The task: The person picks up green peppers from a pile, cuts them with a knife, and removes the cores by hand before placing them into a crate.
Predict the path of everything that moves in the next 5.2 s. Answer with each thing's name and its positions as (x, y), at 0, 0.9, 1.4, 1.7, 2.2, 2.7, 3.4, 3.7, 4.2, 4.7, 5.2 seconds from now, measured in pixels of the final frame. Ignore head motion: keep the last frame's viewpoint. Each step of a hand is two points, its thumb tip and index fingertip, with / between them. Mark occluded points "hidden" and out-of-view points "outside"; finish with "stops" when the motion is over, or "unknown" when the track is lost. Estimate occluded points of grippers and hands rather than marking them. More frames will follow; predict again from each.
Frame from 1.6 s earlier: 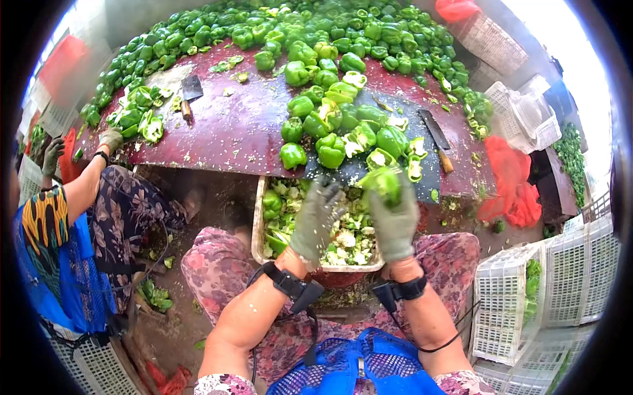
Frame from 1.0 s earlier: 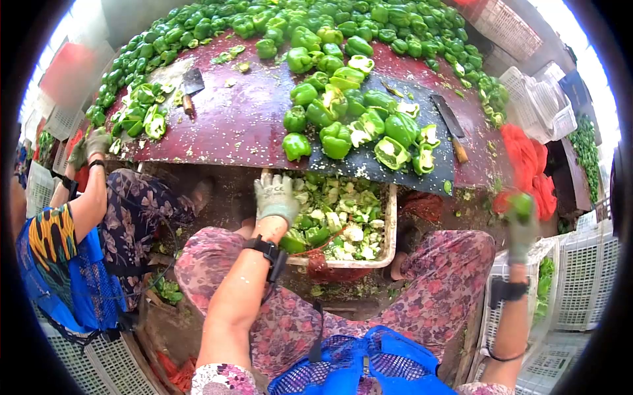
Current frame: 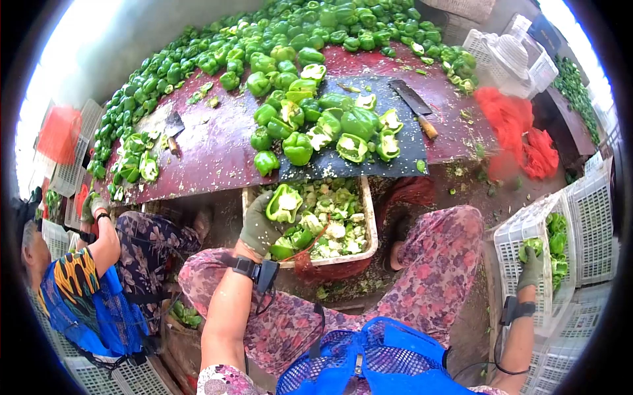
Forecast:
large green pepper half: (284, 203) (356, 240) (336, 236) (335, 235) (307, 243) (304, 237) (305, 236) (295, 230) (317, 228) (302, 227) (320, 220)
left hand: (267, 192)/(287, 188) (336, 218)/(362, 222) (321, 214)/(353, 224) (306, 213)/(340, 209) (296, 213)/(309, 206) (307, 220)/(312, 211) (298, 213)/(308, 211) (281, 204)/(297, 202) (305, 212)/(319, 203) (292, 208)/(305, 204) (321, 218)/(330, 208)
right hand: (529, 247)/(533, 242) (565, 209)/(577, 193) (351, 251)/(335, 222) (347, 232)/(335, 224) (313, 261)/(308, 235) (300, 254)/(311, 244) (302, 256)/(304, 234) (334, 211)/(346, 191) (327, 221)/(325, 217) (356, 212)/(356, 194) (335, 216)/(328, 201)

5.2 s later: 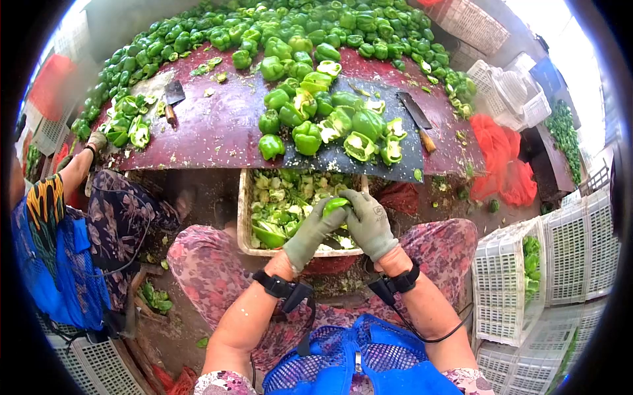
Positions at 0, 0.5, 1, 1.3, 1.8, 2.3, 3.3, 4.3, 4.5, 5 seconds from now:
large green pepper half: (335, 208) (336, 217) (327, 206) (321, 208) (329, 205) (341, 192) (325, 205) (328, 211) (330, 215) (335, 214)
cleaver with wooden handle: (417, 117) (417, 117) (417, 117) (417, 117) (416, 115) (430, 104) (359, 180) (355, 189) (350, 185) (353, 180)
left hand: (338, 207)/(342, 199) (331, 208)/(337, 204) (318, 202)/(317, 195) (318, 204)/(322, 198) (327, 208)/(326, 191) (341, 191)/(334, 181) (320, 207)/(319, 194) (324, 220)/(316, 206) (326, 224)/(321, 209) (326, 219)/(323, 206)
right hand: (348, 207)/(344, 191) (353, 200)/(347, 199) (351, 204)/(349, 198) (353, 192)/(367, 170) (423, 137)/(432, 136) (446, 120)/(437, 120) (366, 206)/(361, 211) (361, 207)/(355, 209) (360, 206)/(354, 211) (367, 210)/(369, 201)

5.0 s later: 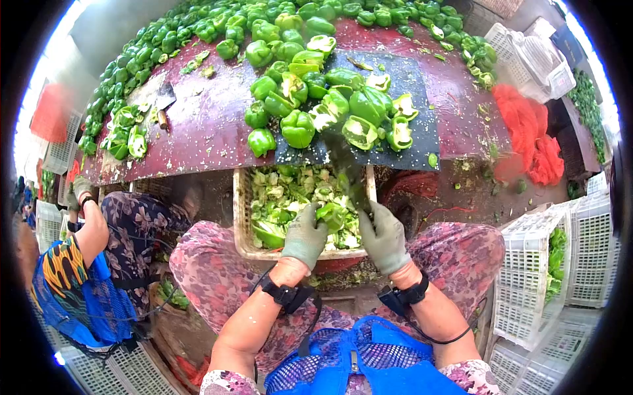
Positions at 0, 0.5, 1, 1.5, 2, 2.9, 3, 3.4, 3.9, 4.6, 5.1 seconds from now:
large green pepper half: (332, 214) (312, 207) (299, 197) (313, 193) (370, 190) (346, 219) (355, 224) (559, 254) hidden hidden hidden
cleaver with wooden handle: (348, 178) (324, 195) (446, 134) (451, 122) stops
green pepper half with white core: (360, 132) (360, 132) (360, 132) (360, 132) (360, 132) (360, 132) (360, 132) (360, 132) (357, 133) (306, 209) (302, 198)
left hand: (322, 222)/(318, 206) (308, 213)/(299, 205) (288, 197)/(301, 185) (303, 192)/(310, 178) (289, 197)/(313, 187) (332, 230)/(330, 213) (338, 237)/(339, 225) (310, 217)/(302, 219) (317, 217)/(310, 213) (273, 188)/(309, 187) (278, 204)/(292, 188)
right hand: (364, 214)/(366, 203) (356, 233)/(357, 222) (439, 144)/(437, 144) (422, 131)/(435, 117) (383, 201)/(395, 162) (346, 232)/(339, 211) (360, 230)/(347, 216) (571, 259)/(570, 245) (370, 169)/(366, 151) (332, 217)/(306, 205) (288, 236)/(290, 211)

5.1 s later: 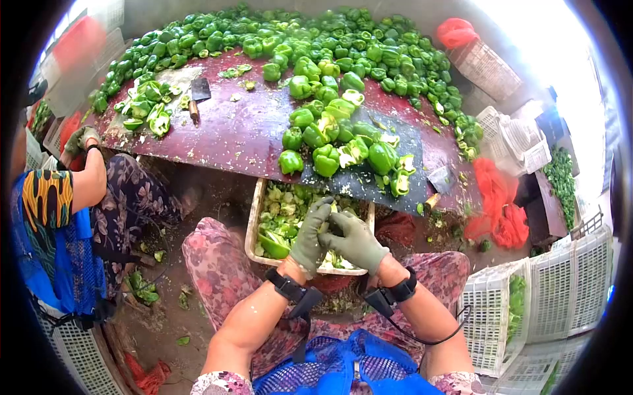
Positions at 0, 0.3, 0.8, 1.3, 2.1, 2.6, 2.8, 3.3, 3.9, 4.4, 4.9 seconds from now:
green pepper half with white core: (331, 212) (320, 218) (332, 213) (377, 209) (370, 237) (375, 229) (402, 231) (497, 249) hidden hidden hidden
small green pepper half: (400, 185) (400, 185) (400, 185) (400, 185) (400, 185) (400, 185) (400, 185) (400, 185) (400, 185) (369, 201) (331, 233)
left hand: (324, 208)/(333, 200) (316, 204)/(327, 201) (318, 211)/(327, 201) (329, 208)/(341, 200) (352, 217)/(364, 229) (350, 221)/(356, 222) (331, 208)/(333, 202) (326, 206)/(336, 207) (335, 211)/(342, 214) (351, 211)/(343, 206) (331, 212)/(336, 201)
right hand: (324, 236)/(326, 218) (328, 239)/(332, 228) (340, 227)/(334, 219) (376, 223)/(391, 190) (381, 245)/(384, 215) (373, 236)/(380, 212) (380, 237)/(395, 211) (490, 253)/(486, 249) (408, 196)/(411, 179) (372, 207)/(378, 190) (339, 230)/(338, 214)

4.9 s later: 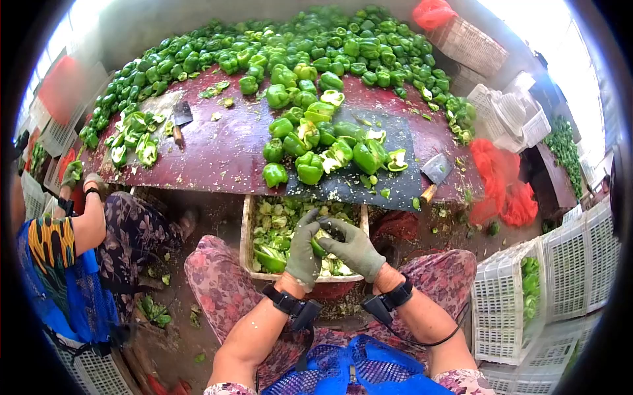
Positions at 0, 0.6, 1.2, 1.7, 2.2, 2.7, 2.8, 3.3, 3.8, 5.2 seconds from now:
small green pepper half: (320, 242) (326, 241) (322, 237) (315, 246) (312, 237) (315, 251) (315, 254) (318, 268) (317, 243) (341, 226)
left hand: (312, 224)/(319, 211) (317, 232)/(321, 224) (313, 229)/(314, 219) (309, 232)/(316, 224) (298, 225)/(305, 215) (315, 246)/(321, 237) (319, 250)/(324, 241) (325, 247)/(336, 241) (312, 228)/(317, 220) (335, 235)/(328, 221)
right hand: (322, 242)/(321, 224) (315, 255)/(315, 236) (310, 244)/(315, 232) (308, 255)/(309, 242) (303, 239)/(303, 228) (315, 277)/(315, 258) (318, 280)/(320, 260) (322, 283)/(322, 267) (338, 228)/(351, 221) (342, 242)/(341, 217)

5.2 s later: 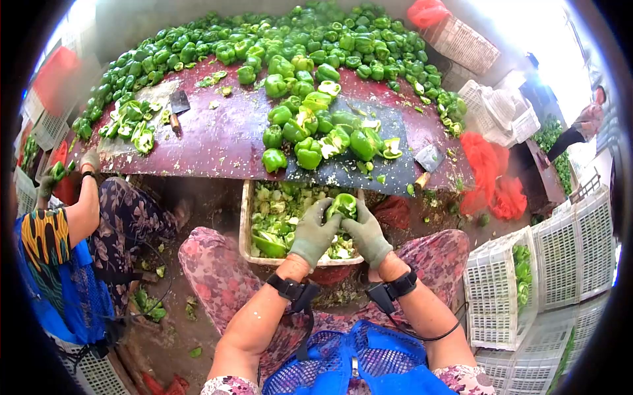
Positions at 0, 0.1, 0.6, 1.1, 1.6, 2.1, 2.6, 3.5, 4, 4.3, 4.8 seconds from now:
small green pepper half: (342, 207) (340, 211) (338, 214) (335, 206) (340, 210) (341, 220) (358, 206) hidden hidden hidden hidden
lobed green bell pepper: (309, 153) (309, 153) (309, 153) (309, 153) (309, 153) (309, 153) (309, 153) (309, 153) (307, 152) (306, 153) (302, 171)
left hand: (337, 215)/(330, 202) (336, 217)/(329, 203) (331, 214)/(327, 200) (327, 214)/(322, 200) (336, 222)/(336, 208) (332, 232)/(334, 221) (317, 201)/(323, 203) (299, 195)/(309, 195) (297, 197)/(305, 194) (292, 197)/(299, 194) (300, 186)/(294, 183)
right hand: (344, 221)/(343, 198) (342, 226)/(340, 201) (361, 207)/(348, 196) (337, 227)/(341, 205) (344, 219)/(343, 206) (342, 231)/(345, 213) (370, 211)/(371, 200) (516, 228)/(513, 223) (306, 165)/(318, 136) (309, 167)/(313, 137) (330, 165)/(330, 153)

